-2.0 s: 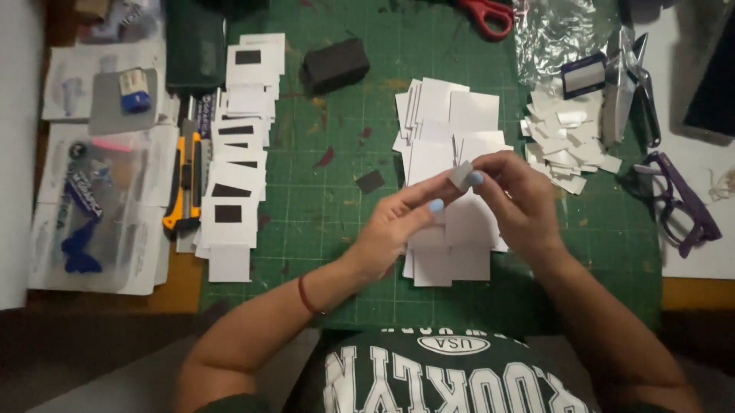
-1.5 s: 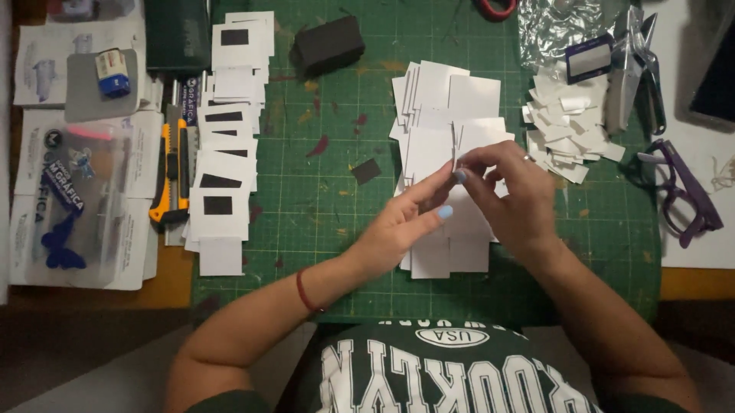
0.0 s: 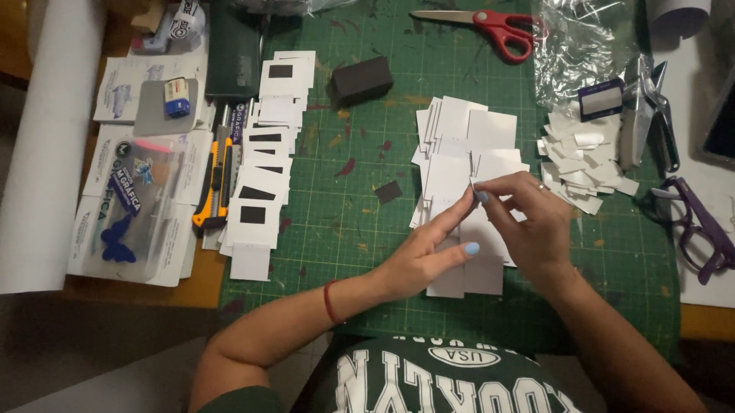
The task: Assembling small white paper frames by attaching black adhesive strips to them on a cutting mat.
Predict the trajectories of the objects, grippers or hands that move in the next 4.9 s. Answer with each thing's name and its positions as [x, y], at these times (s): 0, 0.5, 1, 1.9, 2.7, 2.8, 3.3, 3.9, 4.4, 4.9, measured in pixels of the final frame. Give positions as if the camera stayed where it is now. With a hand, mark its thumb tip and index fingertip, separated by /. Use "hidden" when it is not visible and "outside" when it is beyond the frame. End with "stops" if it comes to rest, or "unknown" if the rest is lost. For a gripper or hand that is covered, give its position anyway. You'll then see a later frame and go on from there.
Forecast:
black adhesive strip: [474, 192] [476, 191] [480, 190] [457, 191] [514, 207] [503, 222] [488, 228] stops
left hand: [471, 252]/[471, 193] [471, 253]/[473, 192] [472, 252]/[477, 195] [438, 195]/[441, 201] [492, 290]/[496, 261] [484, 281]/[491, 265] [476, 273]/[485, 260] [476, 274]/[485, 263] stops
right hand: [483, 193]/[479, 186] [484, 196]/[482, 182] [484, 200]/[483, 197] [643, 147]/[651, 103] [535, 202]/[536, 205] [523, 217]/[519, 216] [504, 222]/[500, 221] [499, 220]/[497, 220] stops

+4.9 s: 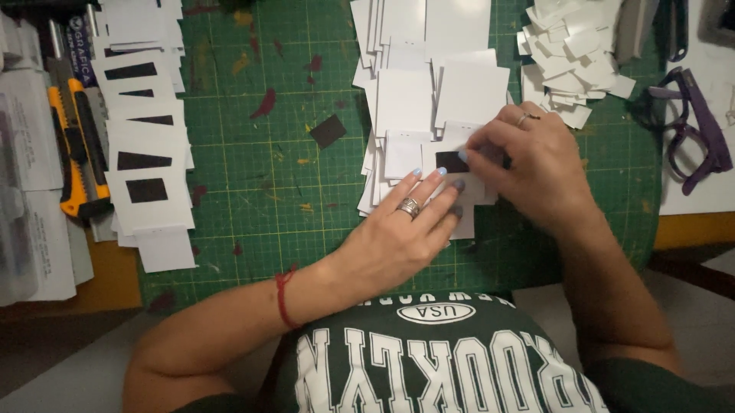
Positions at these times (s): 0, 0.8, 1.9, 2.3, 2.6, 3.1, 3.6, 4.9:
black adhesive strip: [452, 162] [447, 166] [464, 188] [460, 240] [410, 252] outside outside outside
white paper frame card: [452, 174] [452, 174] [464, 182] [460, 213] [428, 201] outside outside outside
left hand: [440, 228]/[454, 213] [444, 225]/[450, 214] [453, 241]/[459, 218] [448, 211]/[444, 143] [392, 181]/[410, 143] outside outside [447, 192]/[463, 195]
right hand: [464, 151]/[471, 147] [440, 153]/[497, 106] [474, 166]/[479, 147] [483, 181]/[480, 178] [503, 178]/[487, 163] [497, 157]/[485, 144] [494, 157]/[483, 144] [476, 187]/[431, 172]

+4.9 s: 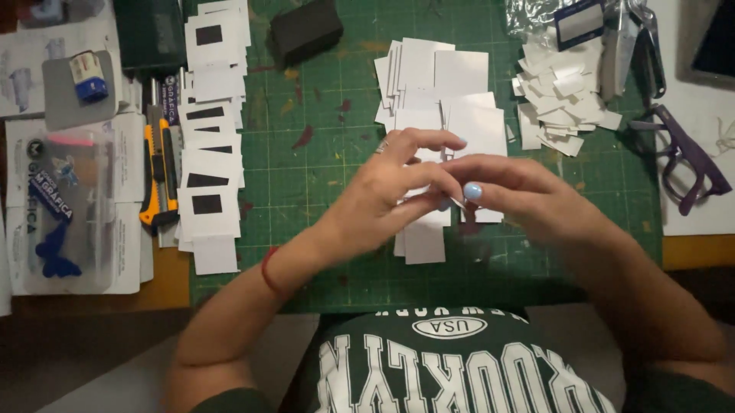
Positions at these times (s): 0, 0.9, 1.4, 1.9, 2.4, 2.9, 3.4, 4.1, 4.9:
black adhesive strip: [456, 202] [455, 146] [457, 146] [461, 146] [464, 145] [463, 147] [462, 144] [453, 164] [446, 177]
left hand: [448, 198]/[460, 198] [442, 190]/[454, 139] [437, 199]/[452, 140] [437, 206]/[456, 141] [430, 201]/[457, 144] [424, 200]/[456, 144] [423, 198]/[455, 143] [445, 194]/[453, 149] [444, 183]/[444, 171]
right hand: [471, 193]/[436, 183] [465, 149]/[474, 137] [463, 153]/[462, 148] [466, 153]/[465, 151] [466, 154]/[468, 152] [467, 153]/[467, 142] [462, 154]/[466, 142] [454, 172]/[452, 169] [447, 186]/[446, 181]

